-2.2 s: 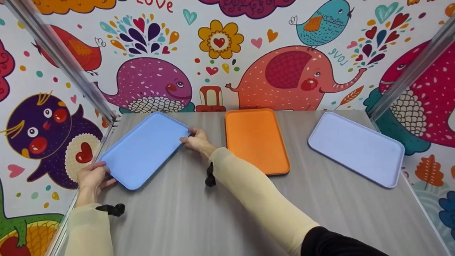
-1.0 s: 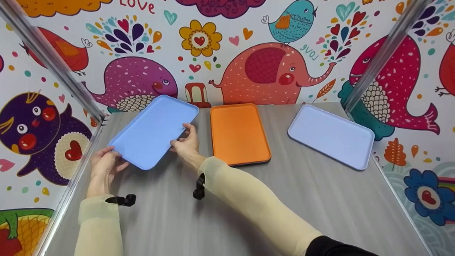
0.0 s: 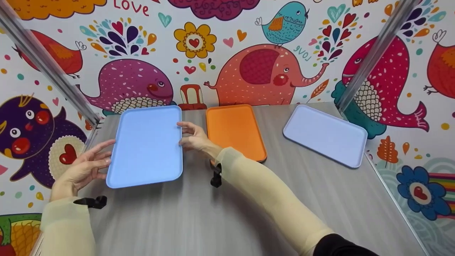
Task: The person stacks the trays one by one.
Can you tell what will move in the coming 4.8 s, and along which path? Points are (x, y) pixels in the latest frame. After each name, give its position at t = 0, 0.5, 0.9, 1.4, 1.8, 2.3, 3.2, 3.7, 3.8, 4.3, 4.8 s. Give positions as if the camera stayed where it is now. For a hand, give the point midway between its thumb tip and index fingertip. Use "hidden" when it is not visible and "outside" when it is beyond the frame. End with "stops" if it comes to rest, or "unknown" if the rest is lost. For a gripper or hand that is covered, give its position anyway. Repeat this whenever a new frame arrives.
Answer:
blue tray: (146, 145) (158, 142) (172, 136) (192, 130) (204, 129) (219, 129) (235, 133) stops
left hand: (113, 153) (128, 151) (143, 144) (163, 139) (175, 137) (192, 137) (210, 140) (209, 140) (210, 140) (208, 139) (213, 135)
right hand: (177, 137) (186, 133) (199, 127) (216, 123) (228, 122) (242, 125) (257, 130) (257, 131) (257, 132) (256, 133) (263, 136)

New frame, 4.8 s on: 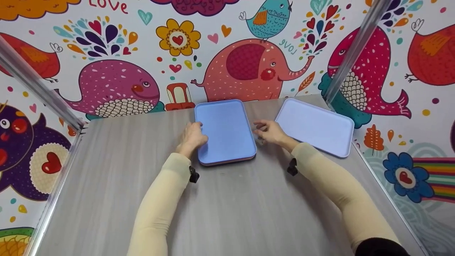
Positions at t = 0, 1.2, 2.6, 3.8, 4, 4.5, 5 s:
pale lavender tray: (314, 127) (314, 127) (315, 127) (314, 123) (309, 126) (301, 118) (304, 115)
left hand: (203, 133) (250, 116) (277, 125) (277, 116) (274, 121) (266, 121) (269, 122)
right hand: (254, 131) (326, 134) (347, 146) (349, 141) (346, 141) (339, 132) (328, 134)

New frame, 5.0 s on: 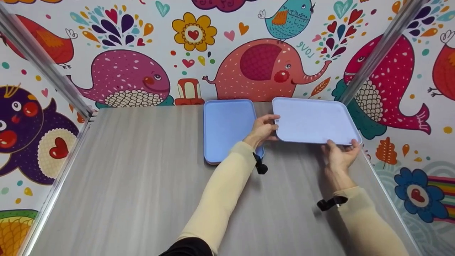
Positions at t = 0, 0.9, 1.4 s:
pale lavender tray: (316, 121) (316, 121) (309, 128)
left hand: (279, 125) (280, 127) (269, 116)

